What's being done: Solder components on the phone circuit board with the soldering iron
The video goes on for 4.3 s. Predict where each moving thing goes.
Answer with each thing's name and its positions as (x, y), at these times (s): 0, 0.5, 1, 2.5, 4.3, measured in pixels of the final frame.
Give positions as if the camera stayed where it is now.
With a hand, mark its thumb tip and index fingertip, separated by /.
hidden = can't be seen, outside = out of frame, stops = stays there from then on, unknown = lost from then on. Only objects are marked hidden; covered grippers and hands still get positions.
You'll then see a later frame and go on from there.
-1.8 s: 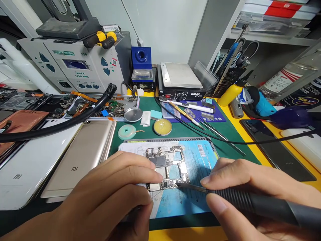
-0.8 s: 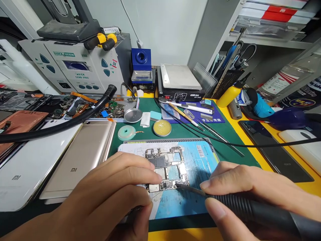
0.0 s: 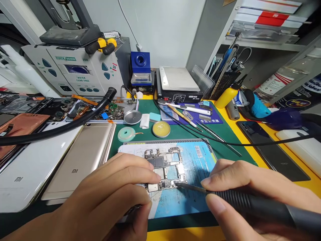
black soldering iron: (251, 203) (252, 203) hidden (246, 187) (242, 197)
left hand: (135, 191)/(146, 210) (132, 189)/(144, 203) (133, 188)/(144, 205) (174, 210)/(169, 196) (166, 197)/(169, 190)

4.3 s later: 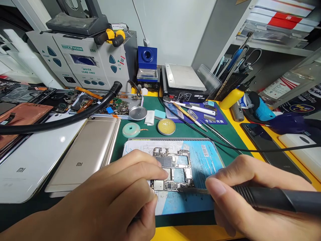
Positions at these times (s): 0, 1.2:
left hand: (172, 194)/(177, 187) (144, 182)/(156, 207)

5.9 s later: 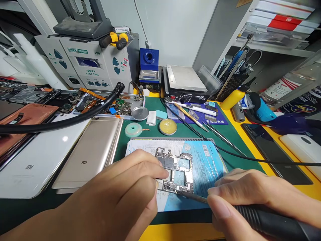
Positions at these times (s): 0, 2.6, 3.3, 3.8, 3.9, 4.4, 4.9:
black soldering iron: (256, 217) hidden (260, 216) (260, 220) (259, 220) (258, 221) (257, 224)
left hand: (146, 176)/(165, 185) (151, 186)/(148, 210) (147, 176)/(150, 201) (168, 186)/(169, 186) (170, 186)/(169, 186) (145, 176)/(150, 200) (147, 175)/(154, 197)

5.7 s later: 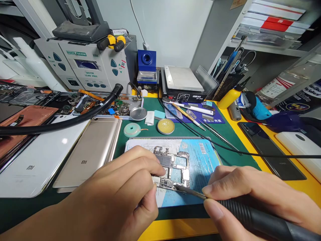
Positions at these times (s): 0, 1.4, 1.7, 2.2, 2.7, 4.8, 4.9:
black soldering iron: (249, 216) (247, 219) (246, 219) (249, 209) (260, 182) (241, 111) (240, 110)
left hand: (167, 183)/(169, 182) (144, 174)/(151, 195) (144, 172)/(153, 192) (142, 173)/(154, 191) (146, 175)/(151, 196) unknown
right hand: (203, 197)/(207, 206) (172, 185)/(192, 194) (158, 181)/(178, 176) (200, 192)/(204, 206) (195, 176)/(215, 191) (205, 101)/(193, 103) (203, 103)/(191, 104)

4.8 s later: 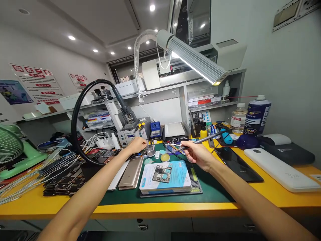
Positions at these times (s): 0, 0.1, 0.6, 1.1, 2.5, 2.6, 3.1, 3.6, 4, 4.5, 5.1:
black soldering iron: (200, 141) (199, 141) (199, 143) (197, 147) (186, 150) (185, 152) (178, 166) (176, 182) (176, 182) (175, 182) (166, 182)
right hand: (177, 140)/(177, 142) (176, 142)/(176, 143) (177, 143)/(177, 144) (177, 148)/(178, 152) (174, 156)/(179, 157) (174, 157)/(178, 157) (170, 169)/(172, 170) (169, 187)/(165, 182) (171, 187)/(165, 182) (171, 186)/(165, 182) (154, 188)/(157, 178)

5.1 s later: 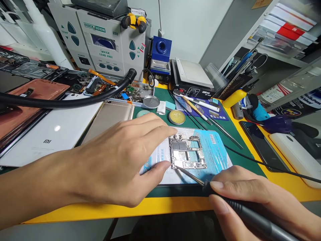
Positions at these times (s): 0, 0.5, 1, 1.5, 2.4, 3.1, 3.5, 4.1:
black soldering iron: (241, 210) (237, 216) (237, 218) (237, 223) (313, 138) (308, 146) (295, 119) (257, 105)
left hand: (165, 153)/(178, 137) (165, 154)/(177, 136) (167, 153)/(181, 136) (166, 153)/(176, 141) (157, 154)/(178, 134) (153, 154)/(175, 135) (152, 155)/(174, 135) (150, 161)/(168, 133)
right hand: (178, 189)/(190, 175) (199, 200)/(202, 197) (206, 203)/(201, 197) (199, 199)/(199, 201) (263, 123)/(252, 140) (258, 157)/(266, 150) (243, 118)/(244, 123) (227, 109)/(238, 119)

